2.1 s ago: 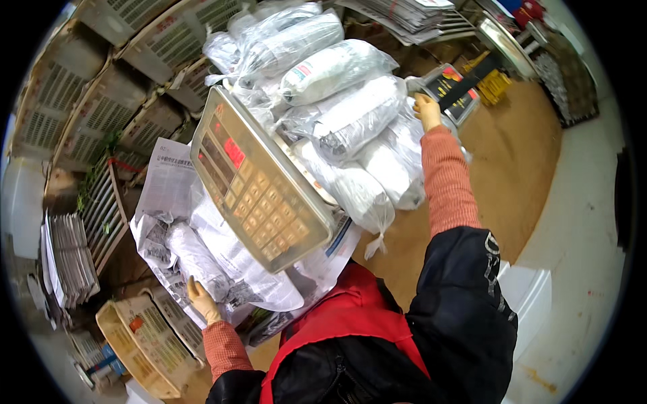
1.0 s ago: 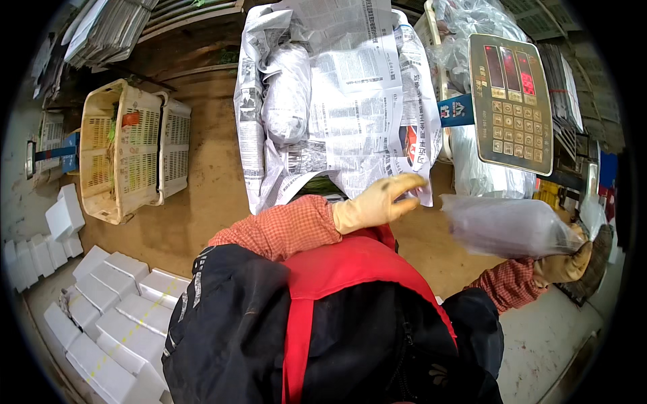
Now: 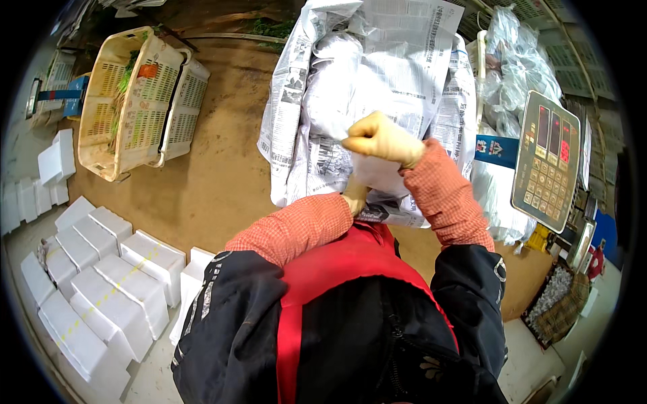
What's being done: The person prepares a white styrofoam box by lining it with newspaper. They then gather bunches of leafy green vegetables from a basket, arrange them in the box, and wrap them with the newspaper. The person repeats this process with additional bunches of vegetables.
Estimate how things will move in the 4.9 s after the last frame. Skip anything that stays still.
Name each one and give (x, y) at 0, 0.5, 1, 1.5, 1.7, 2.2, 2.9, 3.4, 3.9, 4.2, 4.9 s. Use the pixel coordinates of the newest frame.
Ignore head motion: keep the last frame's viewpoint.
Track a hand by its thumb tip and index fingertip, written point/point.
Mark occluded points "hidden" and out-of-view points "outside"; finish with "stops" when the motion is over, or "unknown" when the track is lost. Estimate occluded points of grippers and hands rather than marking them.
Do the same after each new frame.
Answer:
newspaper-wrapped bottle in plastic bag: (378, 172) (378, 158) (370, 165) (374, 154) (374, 154) (374, 154) (374, 154) (374, 154) (384, 169) (378, 175) (359, 176)
creased newspaper sheet: (399, 76) (399, 76) (399, 76) (402, 95) (397, 99) (390, 98) (403, 112) (406, 105) (416, 99) stops
left hand: (371, 167)/(380, 165) (349, 186)/(354, 185) (354, 144)/(340, 136) (413, 175)/(415, 165) (414, 181)/(414, 173) (417, 184)/(424, 175) (406, 195)/(409, 185) (414, 178)/(415, 162) (343, 171)/(344, 138) (350, 182)/(353, 148) (326, 187)/(336, 150)
right hand: (344, 145)/(354, 148) (312, 163)/(309, 151) (376, 143)/(375, 134) (455, 151)/(453, 141) (440, 166)/(438, 157) (416, 148)/(408, 140) (421, 175)/(420, 171) (424, 198)/(422, 199) (415, 172)/(418, 170) (405, 150)/(407, 152) (376, 186)/(389, 165)

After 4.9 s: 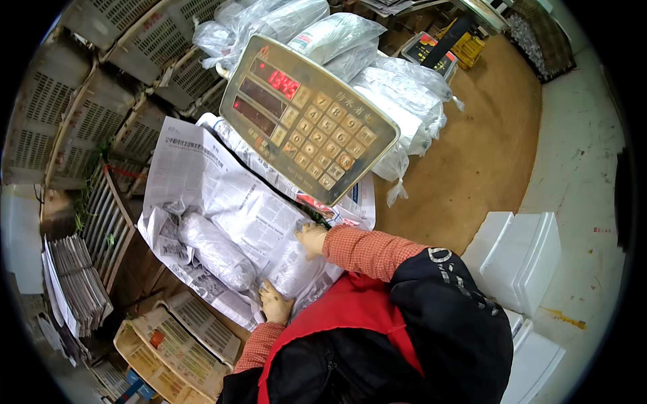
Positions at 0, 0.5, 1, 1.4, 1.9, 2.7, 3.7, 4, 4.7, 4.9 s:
frozen bottle in clear plastic bag: (339, 37) (339, 37) (333, 37) (372, 45) (429, 213) (187, 221) (202, 183) stops
left hand: (291, 297)/(263, 278) (287, 301)/(260, 281) (304, 284)/(294, 274) (333, 245)/(327, 230) (382, 265)/(356, 216) (231, 199)/(208, 187) (198, 195)/(182, 191) (198, 194)/(183, 192) (220, 243)/(200, 241) (219, 242)/(200, 241)
right hand: (310, 258)/(301, 233) (348, 130)/(343, 119) (274, 75)/(275, 76) (407, 49)/(404, 46) (535, 150)/(520, 174) (145, 236)/(149, 235) (195, 185)/(189, 181) (194, 184)/(190, 181) (274, 181)/(267, 167) (270, 180)/(264, 168)

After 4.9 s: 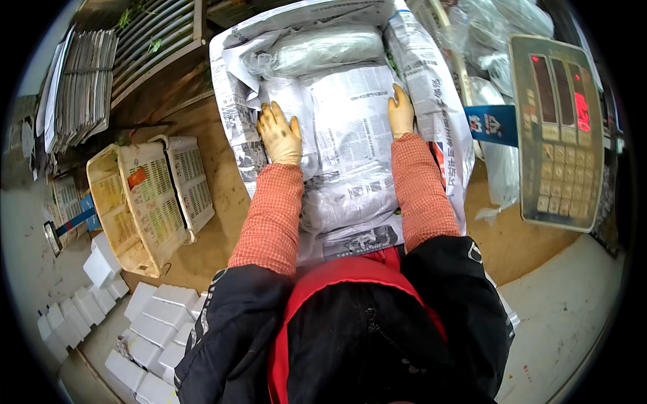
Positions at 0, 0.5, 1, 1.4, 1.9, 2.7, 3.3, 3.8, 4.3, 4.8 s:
newspaper-wrapped bottle in plastic bag: (349, 202) (354, 199) (357, 194) (363, 198) (360, 195) hidden hidden (336, 182) stops
large double-page newspaper sheet: hidden hidden hidden hidden hidden (42, 134) (43, 111) (90, 79) (141, 59) (153, 66)
left hand: (293, 117)/(272, 103) (295, 116)/(274, 102) (300, 117)/(277, 102) (300, 119)/(279, 105) (305, 116)/(281, 102) (75, 141)/(71, 137) (59, 101)/(60, 103) (141, 69)/(141, 63) (137, 28)/(133, 18) (150, 49)/(147, 42)
right hand: (390, 99)/(393, 85) (335, 182)/(339, 175) (342, 182)/(344, 175) (321, 210)/(320, 201) (318, 206)/(320, 198) (349, 39)/(349, 29) (283, 127)/(283, 112) (148, 52)/(161, 45) (204, 60)/(212, 56) (203, 81)/(208, 79)

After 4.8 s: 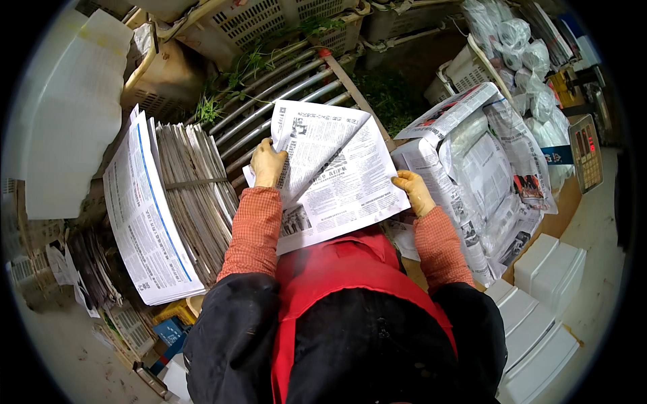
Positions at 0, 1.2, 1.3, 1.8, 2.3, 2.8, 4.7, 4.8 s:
large double-page newspaper sheet: (332, 172) (333, 133) (329, 135) (325, 144) (322, 148) (250, 102) (429, 91) (436, 97)
left hand: (284, 149)/(269, 140) (238, 92)/(227, 89) (261, 150)/(263, 157) (329, 206)/(331, 206) (319, 176)/(326, 177) (54, 136)/(62, 123) (272, 125)/(269, 87) (327, 129)/(333, 89)
right hand: (391, 180)/(388, 177) (416, 110)/(417, 110) (417, 113)/(417, 113) (418, 116)/(422, 105) (342, 173)/(344, 170) (474, 57)/(460, 38) (539, 151)/(535, 149) (541, 161)/(537, 158)

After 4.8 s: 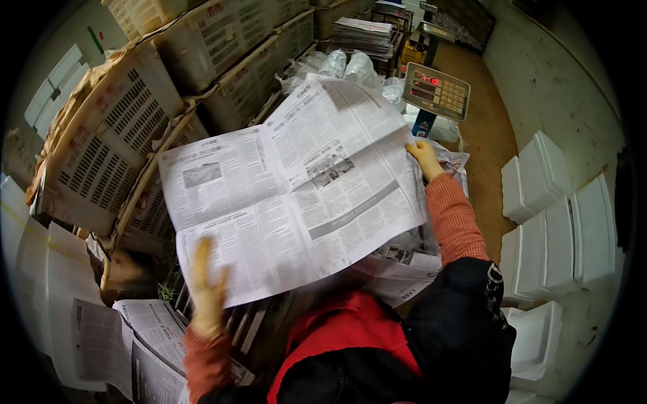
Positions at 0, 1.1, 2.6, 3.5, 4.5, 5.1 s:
large double-page newspaper sheet: (291, 192) (332, 212) (275, 216) (369, 186) (390, 202) (380, 221)
left hand: (221, 272)/(206, 248) (370, 303)/(364, 280) (248, 274)/(250, 257) (386, 242)/(376, 222) (360, 178)/(352, 159) (383, 204)/(380, 185)
right hand: (405, 146)/(403, 148) (351, 137)/(344, 145) (370, 159)/(368, 163) (440, 175)/(435, 175) (434, 183)/(440, 168) (427, 196)/(429, 183)

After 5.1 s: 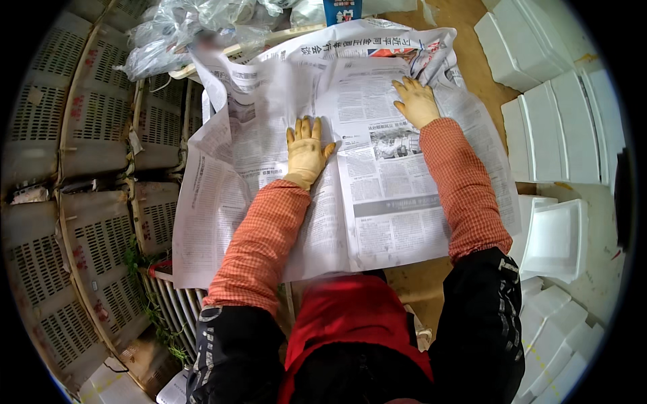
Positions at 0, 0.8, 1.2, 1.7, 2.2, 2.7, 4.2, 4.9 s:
large double-page newspaper sheet: (339, 170) (340, 171) (345, 158) (342, 168) (342, 168) (342, 168) hidden hidden
left hand: (332, 144)/(316, 118) (326, 133)/(319, 123) (354, 188)/(359, 165) (404, 233)/(402, 205) (527, 249)/(521, 227) (522, 229)/(513, 209) (373, 378)/(380, 370) (374, 378)/(378, 374)
right hand: (398, 103)/(395, 82) (384, 120)/(378, 101) (431, 129)/(430, 108) (498, 217)/(500, 209) (504, 177)/(502, 169) (475, 163)/(468, 159) (355, 390)/(348, 394) (364, 380)/(362, 384)

